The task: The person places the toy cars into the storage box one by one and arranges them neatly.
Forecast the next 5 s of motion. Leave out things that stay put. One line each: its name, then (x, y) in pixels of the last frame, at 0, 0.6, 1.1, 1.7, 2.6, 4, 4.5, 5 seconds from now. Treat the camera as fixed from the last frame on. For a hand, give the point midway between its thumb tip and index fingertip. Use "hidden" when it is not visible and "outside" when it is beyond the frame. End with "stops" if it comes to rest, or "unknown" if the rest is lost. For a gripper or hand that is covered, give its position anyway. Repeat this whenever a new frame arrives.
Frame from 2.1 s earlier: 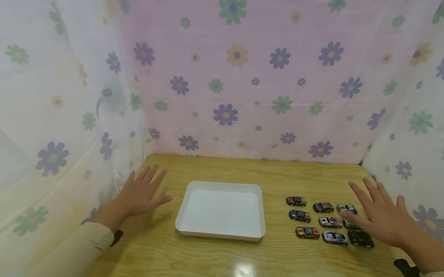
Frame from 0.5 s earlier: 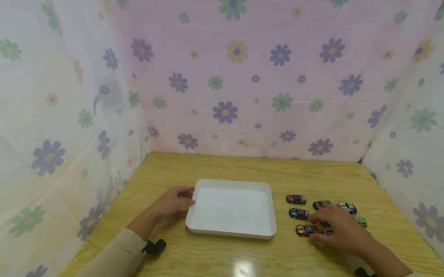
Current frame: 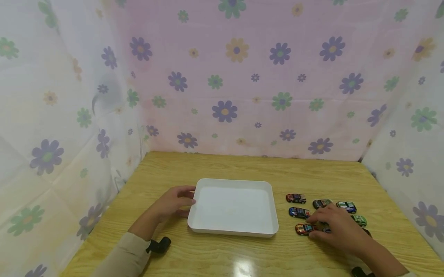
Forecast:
orange and red toy car: (307, 229) (307, 229) (305, 224) (300, 212) (278, 195) (228, 201) (216, 208) (212, 215)
right hand: (302, 230) (303, 229) (302, 226) (297, 213) (276, 197) (223, 203) (210, 209) (206, 215)

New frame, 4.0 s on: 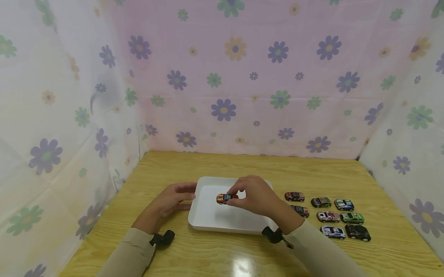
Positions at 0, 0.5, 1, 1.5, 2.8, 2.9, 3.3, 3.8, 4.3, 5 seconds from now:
orange and red toy car: (228, 199) (215, 206) (211, 213) (210, 217) stops
right hand: (222, 201) (210, 208) (206, 213) (204, 216) (217, 203) (222, 202) (245, 197) (277, 193) (291, 195) (294, 204)

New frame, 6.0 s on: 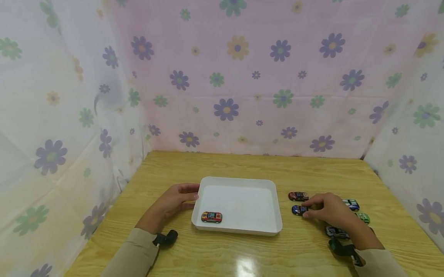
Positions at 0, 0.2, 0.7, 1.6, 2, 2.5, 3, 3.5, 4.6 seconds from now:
blue toy car: (302, 211) (303, 211) (302, 210) (293, 199) (286, 195) (273, 192) (262, 189) (250, 189) (223, 196)
right hand: (297, 210) (297, 210) (296, 209) (289, 198) (281, 195) (269, 191) (256, 189) (244, 188) (216, 196)

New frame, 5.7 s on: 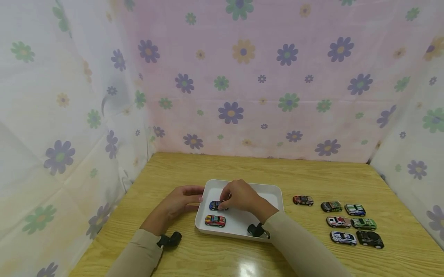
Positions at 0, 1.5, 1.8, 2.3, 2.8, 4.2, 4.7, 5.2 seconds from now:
right hand: (215, 206) (218, 198) (229, 192) (259, 190) (284, 189) (302, 197) stops

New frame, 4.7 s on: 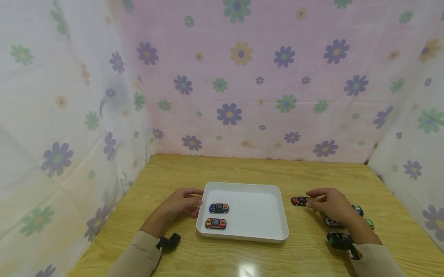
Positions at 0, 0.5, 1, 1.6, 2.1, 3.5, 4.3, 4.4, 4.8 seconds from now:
dark red and black toy car: (301, 201) (301, 202) (301, 201) (301, 202) (300, 201) (299, 200) (298, 194) (298, 193) (291, 188)
right hand: (301, 199) (301, 200) (301, 201) (301, 202) (301, 202) (300, 202) (299, 197) (299, 195) (292, 190)

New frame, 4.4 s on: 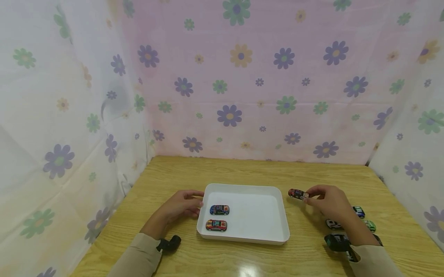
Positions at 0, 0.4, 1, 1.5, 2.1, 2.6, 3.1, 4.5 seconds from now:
dark red and black toy car: (298, 195) (292, 189) (277, 184) (265, 185) (246, 187) (234, 192) (227, 195) (221, 198)
right hand: (299, 197) (293, 191) (279, 186) (267, 186) (248, 188) (234, 192) (227, 195) (223, 199)

